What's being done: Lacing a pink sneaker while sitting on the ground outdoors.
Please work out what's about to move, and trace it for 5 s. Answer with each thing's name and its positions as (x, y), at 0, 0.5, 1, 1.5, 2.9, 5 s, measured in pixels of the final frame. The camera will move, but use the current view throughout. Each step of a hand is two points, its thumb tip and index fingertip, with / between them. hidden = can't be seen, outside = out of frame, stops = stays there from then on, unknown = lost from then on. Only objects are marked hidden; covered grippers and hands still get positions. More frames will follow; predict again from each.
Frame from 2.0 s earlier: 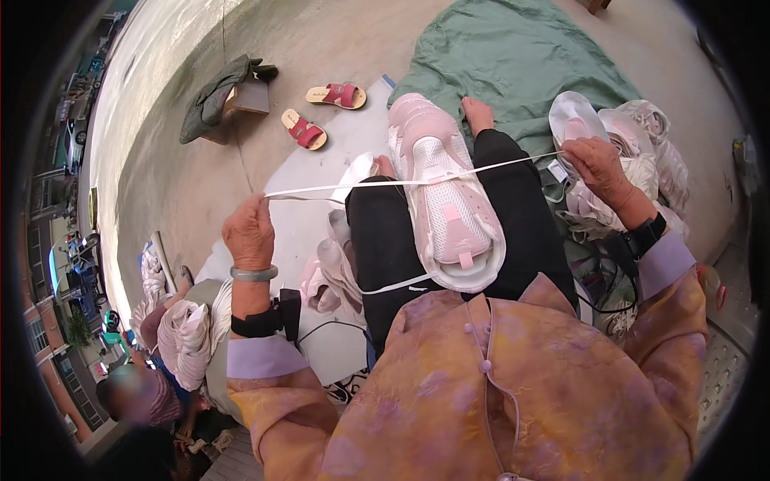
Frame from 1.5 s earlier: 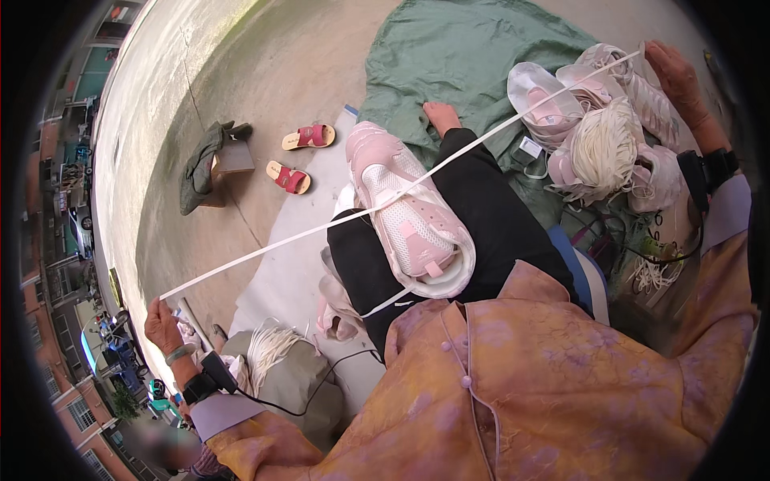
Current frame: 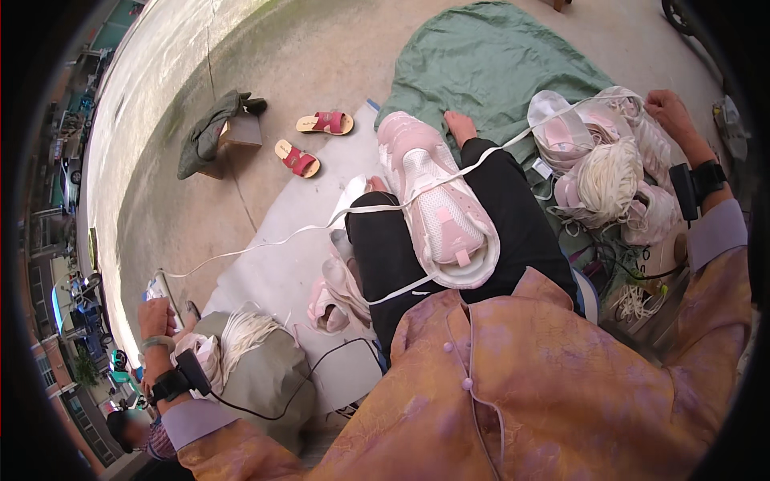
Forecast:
pink sneaker: (436, 200) (440, 198) (441, 199) (442, 199) (444, 183) (443, 175)
white shoelace: (421, 192) (429, 193) (429, 193) (417, 199) (408, 194) (403, 202)
left hand: (164, 297)/(168, 312) (433, 218)/(428, 221) (437, 219)/(428, 225) (361, 219)/(371, 219) (399, 196)/(402, 213) (411, 226)/(417, 206)
right hand: (646, 101)/(652, 110) (456, 184)/(460, 191) (449, 182)/(454, 184) (450, 190)/(455, 184) (442, 235)/(428, 207) (426, 219)/(429, 209)

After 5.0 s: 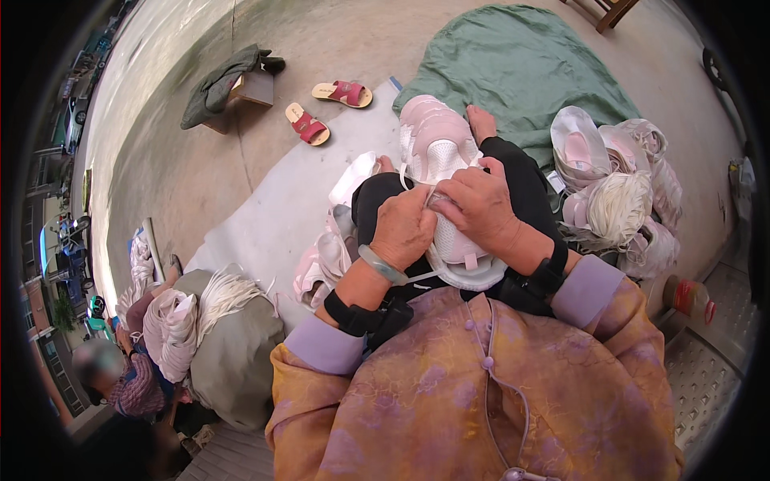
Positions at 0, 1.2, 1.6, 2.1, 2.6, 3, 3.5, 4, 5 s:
pink sneaker: (448, 174) (451, 195) (455, 194) (451, 194) (450, 197) (451, 197) (449, 205) (448, 196) (451, 196)
white shoelace: (421, 184) (457, 189) (456, 190) (485, 201) (469, 196) (459, 187) (431, 188) (422, 194) (462, 184)
left hand: (426, 208)/(433, 191) (412, 181)/(413, 165) (397, 165)/(406, 151) (410, 191)/(409, 180) (407, 194)/(405, 184) (419, 200)/(407, 185) (426, 207)/(409, 186) (424, 202)/(408, 185) (456, 186)/(422, 140)
right hand: (442, 205)/(446, 195) (543, 213)/(539, 200) (495, 214)/(492, 199) (622, 249)/(623, 256) (518, 199)/(522, 186) (483, 177)/(502, 207) (435, 185)/(457, 201) (452, 202)/(453, 197) (479, 201)/(478, 176)

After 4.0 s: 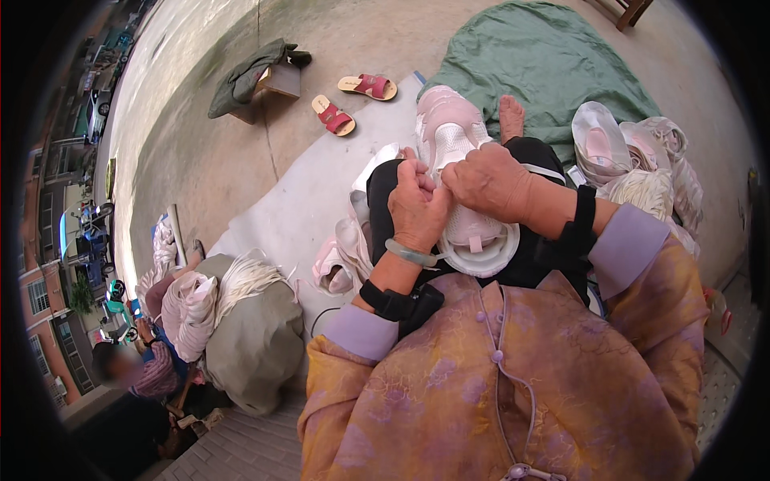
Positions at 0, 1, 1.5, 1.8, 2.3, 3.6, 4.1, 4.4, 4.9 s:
pink sneaker: (463, 180) (467, 180) (475, 175) (482, 178) (484, 180) (478, 184) stops
white shoelace: (438, 178) (477, 169) (477, 155) (485, 162) (487, 164) (434, 181) (435, 179) (434, 184) (448, 182)
left hand: (440, 186)/(424, 170) (472, 171)/(439, 126) (470, 165)/(460, 138) (479, 170)/(476, 166) (481, 170)/(474, 170) (224, 265)/(234, 268) (136, 304)/(153, 315) (142, 320)/(160, 329) (144, 313)/(159, 315)
right hand: (467, 186)/(468, 182) (494, 186)/(493, 161) (488, 158)/(487, 150) (495, 162)/(492, 154) (493, 171)/(491, 166) (507, 196)/(509, 181) (491, 153)/(489, 152) (486, 147)/(481, 151) (486, 148)/(481, 159)

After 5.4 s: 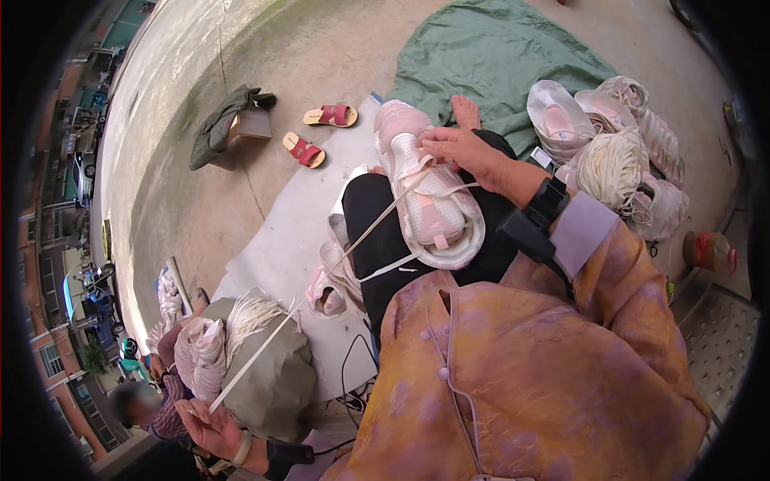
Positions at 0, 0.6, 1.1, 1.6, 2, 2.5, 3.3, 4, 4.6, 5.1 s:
white shoelace: (397, 201) (411, 194) (407, 188) (413, 184) (412, 183) (412, 164) (434, 184) (456, 188) (515, 248) (453, 219)
left hand: (178, 408)/(188, 407) (145, 395)/(147, 379) (167, 287)/(165, 265) (273, 217)/(286, 210) (336, 184)/(349, 180) (405, 165)/(418, 172) (426, 186)/(437, 191) (454, 202)/(463, 211) (488, 278)/(474, 279) (489, 270)/(476, 273)
right hand: (422, 146)/(414, 149) (497, 205)/(491, 196) unknown

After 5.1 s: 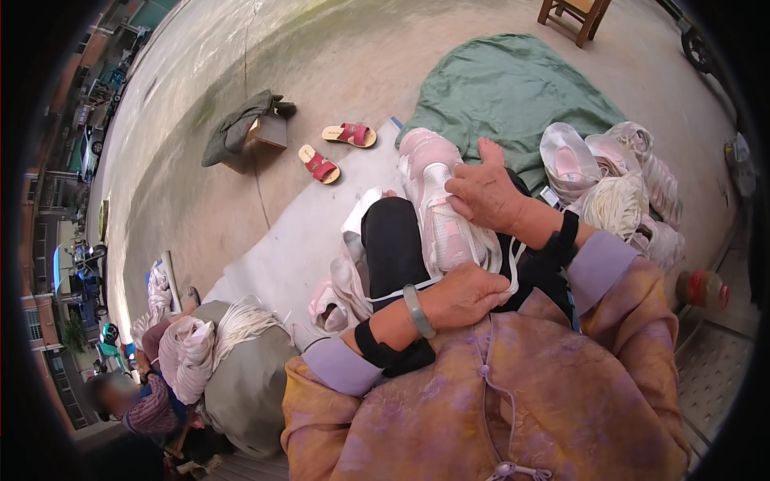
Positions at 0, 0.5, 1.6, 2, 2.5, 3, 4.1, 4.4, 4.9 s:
white shoelace: (475, 247) (480, 252) (477, 239) (470, 237) (472, 244) (466, 235) (474, 274) (473, 267) (482, 253)
left hand: (506, 296)/(493, 298) (505, 291)/(495, 297) (507, 283)/(496, 284) (501, 290)/(498, 288) (503, 298)/(505, 292) (501, 296)/(503, 292) (502, 376)/(515, 360) (506, 350)/(519, 333) (527, 333)/(532, 327)
right hand: (455, 199)/(459, 193) (436, 213)/(440, 209) (437, 196)/(434, 192) (432, 164)/(438, 165) (457, 207)/(459, 200) (466, 194)/(462, 186) (432, 177)/(453, 172) (463, 195)/(473, 183) (497, 228)/(484, 204)

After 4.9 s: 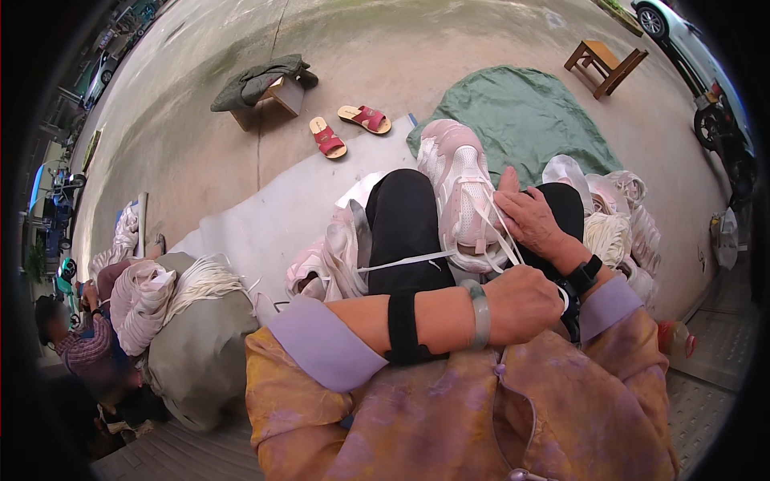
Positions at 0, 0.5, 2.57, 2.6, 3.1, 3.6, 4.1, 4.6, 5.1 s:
white shoelace: (499, 231) (505, 229) (563, 222) (561, 222) (551, 235) (509, 179) (460, 193) (460, 195) (451, 190)
left hand: (532, 315)/(538, 309) (554, 302)/(561, 293) (478, 253)/(485, 243) (476, 254)/(485, 243) (497, 245)/(506, 238) (432, 256)/(425, 268) (351, 224)/(346, 226) (442, 210)/(439, 191) (453, 200)/(443, 201)
right hand: (503, 223)/(496, 197) (503, 224)/(498, 198) (619, 282)/(615, 246) (625, 279)/(624, 244) (631, 267)/(637, 255) (652, 191)/(653, 189) (510, 198)/(511, 185) (478, 192)/(495, 207) (462, 193)/(467, 188)

